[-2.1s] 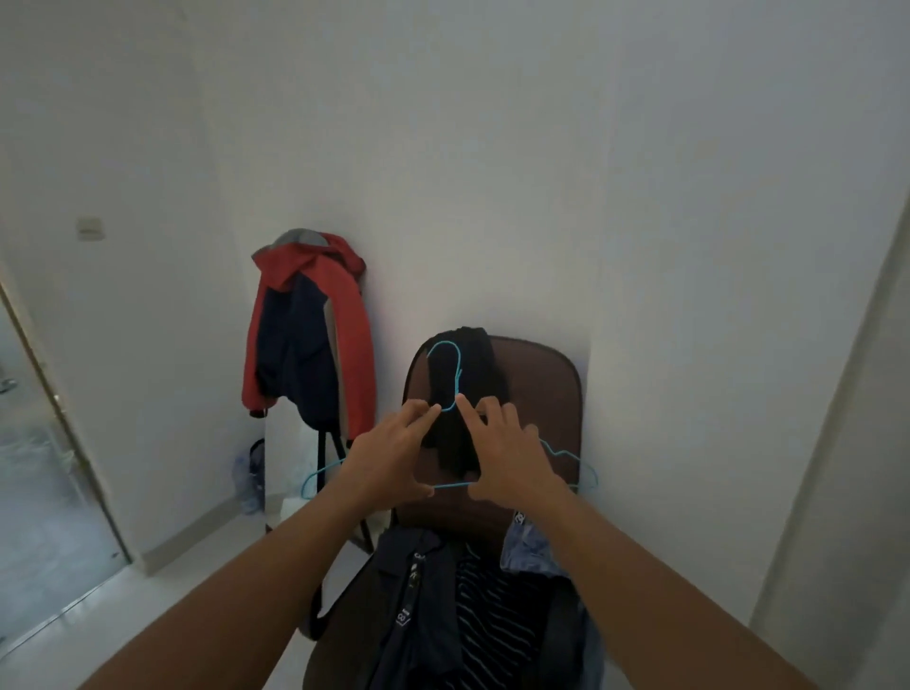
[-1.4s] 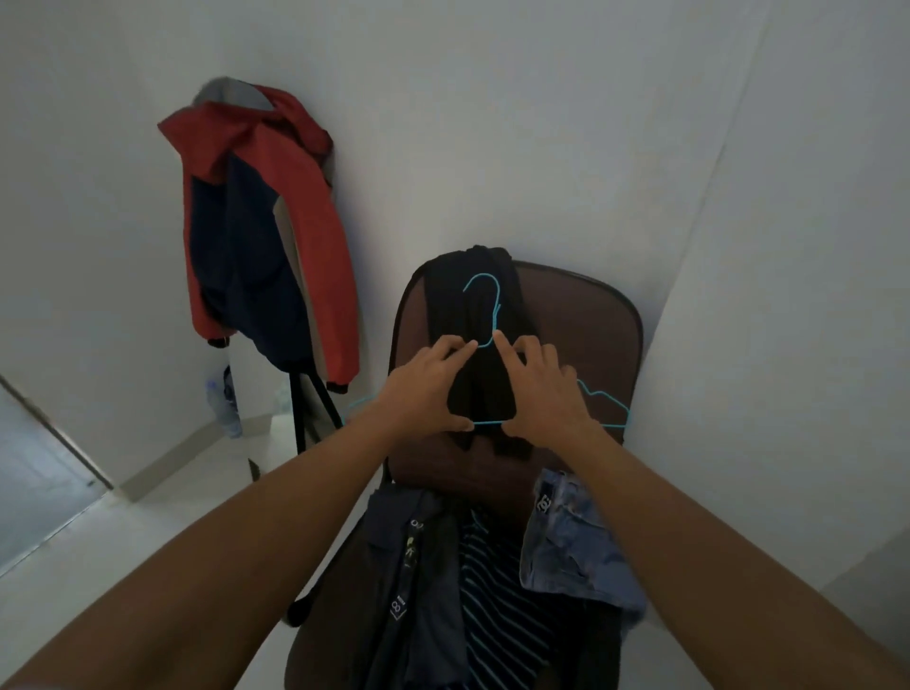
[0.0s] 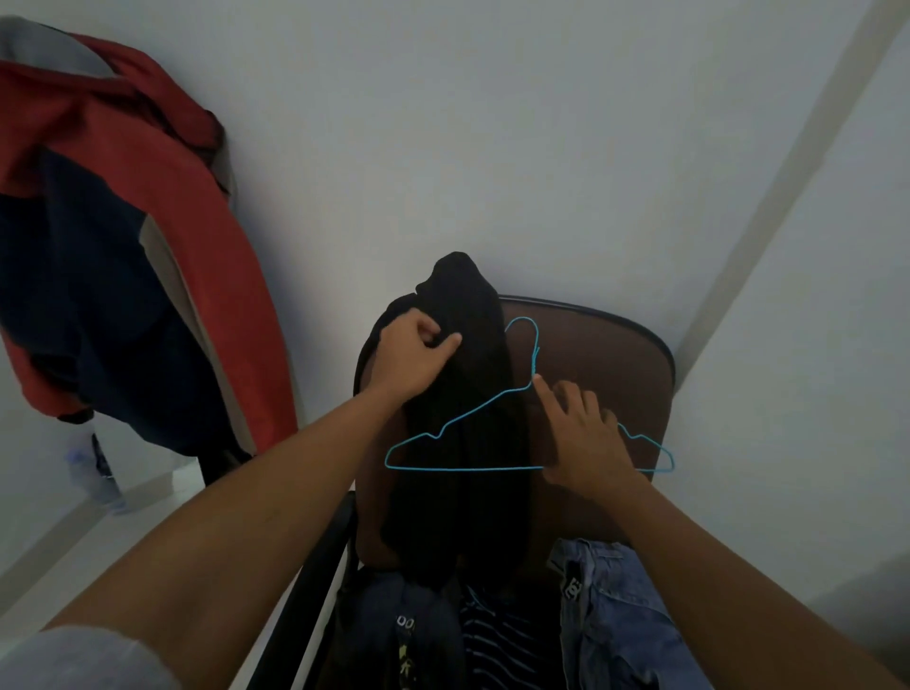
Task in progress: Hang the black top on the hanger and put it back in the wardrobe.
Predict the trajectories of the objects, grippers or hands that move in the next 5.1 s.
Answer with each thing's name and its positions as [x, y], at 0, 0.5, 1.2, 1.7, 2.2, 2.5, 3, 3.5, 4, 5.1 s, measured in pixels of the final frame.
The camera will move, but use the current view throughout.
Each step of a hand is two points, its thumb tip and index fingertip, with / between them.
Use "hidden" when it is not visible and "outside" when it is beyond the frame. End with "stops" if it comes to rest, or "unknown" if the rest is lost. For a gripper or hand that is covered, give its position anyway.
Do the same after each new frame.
turquoise wire hanger: [530, 417] [559, 401] [525, 374] [594, 359] [594, 365] [573, 351] [575, 359] [598, 335] [619, 354] [773, 247]
black long-sleeved top: [452, 413] [467, 417] [476, 415] [489, 419] [499, 426] [491, 422] [488, 429] [495, 423] [516, 444] [574, 412]
left hand: [459, 339]/[438, 332] [485, 321]/[498, 298] [474, 318]/[481, 295] [478, 319]/[465, 326] [443, 289]/[442, 293] [419, 318]/[413, 319] [510, 296]/[515, 284] [467, 273]/[462, 272] [530, 337]/[547, 291] [533, 155]/[526, 145]
right hand: [540, 468]/[541, 372] [559, 458]/[580, 364] [531, 432]/[536, 339] [594, 412]/[608, 331] [604, 418]/[611, 331] [585, 405]/[591, 317] [588, 411]/[593, 322] [602, 392]/[618, 302] [641, 414]/[644, 314] [762, 352]/[825, 180]

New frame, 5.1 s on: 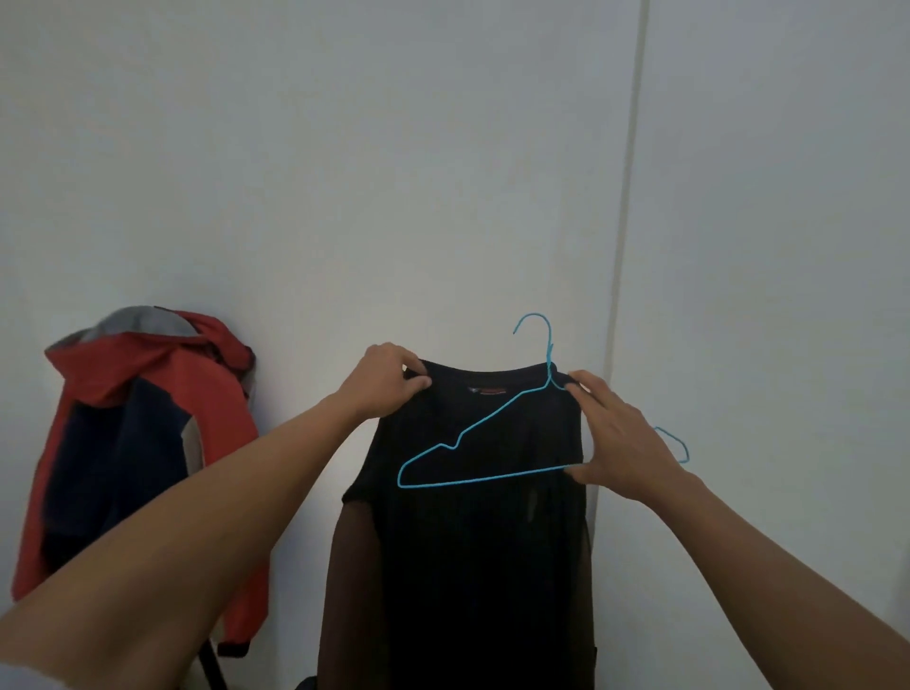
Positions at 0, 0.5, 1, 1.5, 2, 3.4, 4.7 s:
turquoise wire hanger: [547, 417] [620, 334] [633, 286] [595, 199] [551, 160] [450, 187] [545, 233]
black long-sleeved top: [476, 534] [456, 483] [472, 447] [510, 406] [494, 380] [464, 408] [503, 423]
left hand: [426, 378]/[424, 372] [441, 301]/[456, 293] [482, 284]/[490, 275] [573, 247]/[568, 171] [524, 254]/[532, 132] [465, 282]/[430, 172] [427, 315]/[443, 221]
right hand: [558, 475]/[560, 385] [610, 396]/[649, 306] [609, 349]/[662, 250] [560, 287]/[616, 179] [547, 300]/[604, 219] [661, 288]/[642, 268] [571, 229]/[583, 255]

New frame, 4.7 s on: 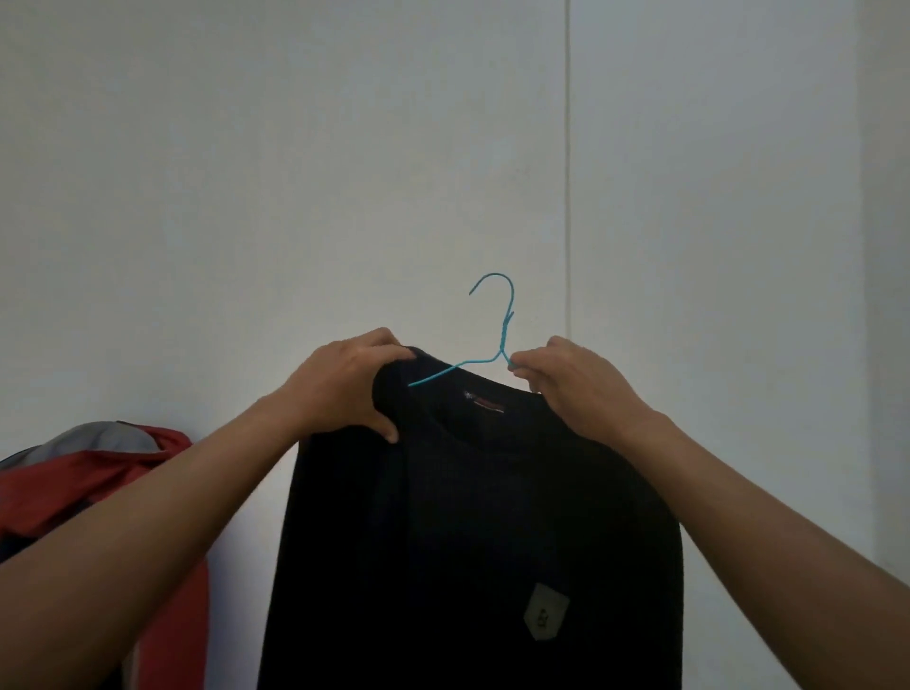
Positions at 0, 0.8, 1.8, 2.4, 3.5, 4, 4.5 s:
turquoise wire hanger: [499, 367] [500, 378] outside outside outside outside outside
black long-sleeved top: [469, 541] [491, 566] outside outside outside outside outside
left hand: [400, 437]/[414, 355] [448, 440]/[450, 367] outside outside outside outside outside
right hand: [519, 364]/[531, 385] [518, 369]/[513, 370] outside outside outside unknown

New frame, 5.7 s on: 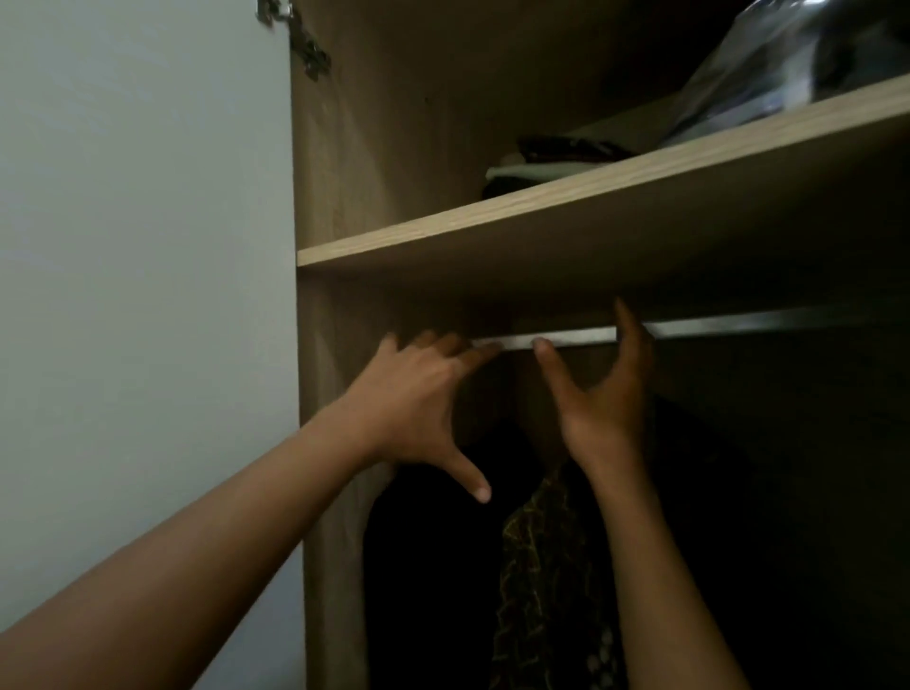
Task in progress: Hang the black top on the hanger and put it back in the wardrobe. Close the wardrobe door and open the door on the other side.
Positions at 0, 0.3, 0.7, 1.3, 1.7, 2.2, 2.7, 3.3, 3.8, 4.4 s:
dark patterned shirt on a blue hanger: [583, 569] [622, 552] [546, 549] [484, 544] [489, 539] [501, 533] [484, 541] [471, 557] [494, 659] [494, 659]
left hand: [494, 489]/[503, 339] [590, 545]/[628, 400] [495, 536]/[548, 423] [493, 436]/[489, 395] [462, 426]/[448, 409] [483, 421]/[485, 414] [475, 495]/[491, 409] [450, 521]/[468, 420] [405, 540]/[418, 407] unknown
right hand: [542, 343]/[619, 298] [621, 405]/[661, 375] [564, 410]/[582, 381] [517, 408]/[510, 403] [548, 405]/[533, 405] [543, 408]/[545, 400] [500, 408]/[502, 386] [480, 411]/[485, 382] [453, 411]/[468, 373] unknown

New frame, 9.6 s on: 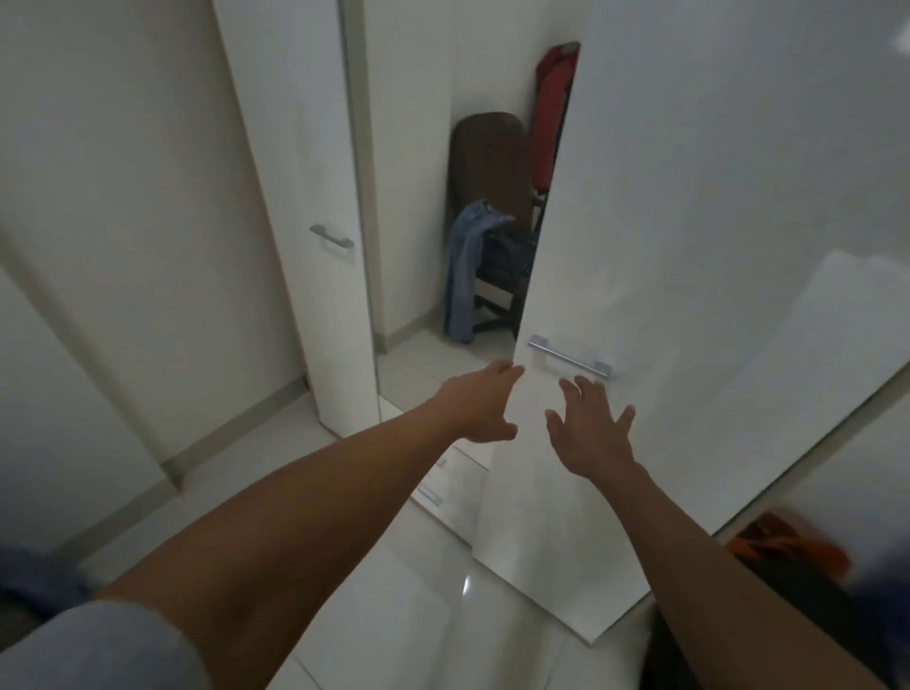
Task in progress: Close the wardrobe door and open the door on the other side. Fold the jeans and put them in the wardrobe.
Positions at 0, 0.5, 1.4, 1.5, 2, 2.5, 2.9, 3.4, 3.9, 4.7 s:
white wardrobe door with metal handle: [690, 299] [691, 320] [737, 316] [744, 331] [904, 624] outside outside outside hidden hidden
left hand: [517, 429]/[519, 360] [494, 432]/[511, 368] [514, 501]/[540, 439] [519, 542]/[550, 466] outside/[635, 611] outside outside outside outside outside
right hand: [552, 407]/[566, 378] [564, 398]/[586, 354] [560, 450]/[574, 446] [565, 470]/[583, 473] outside/[855, 623] unknown

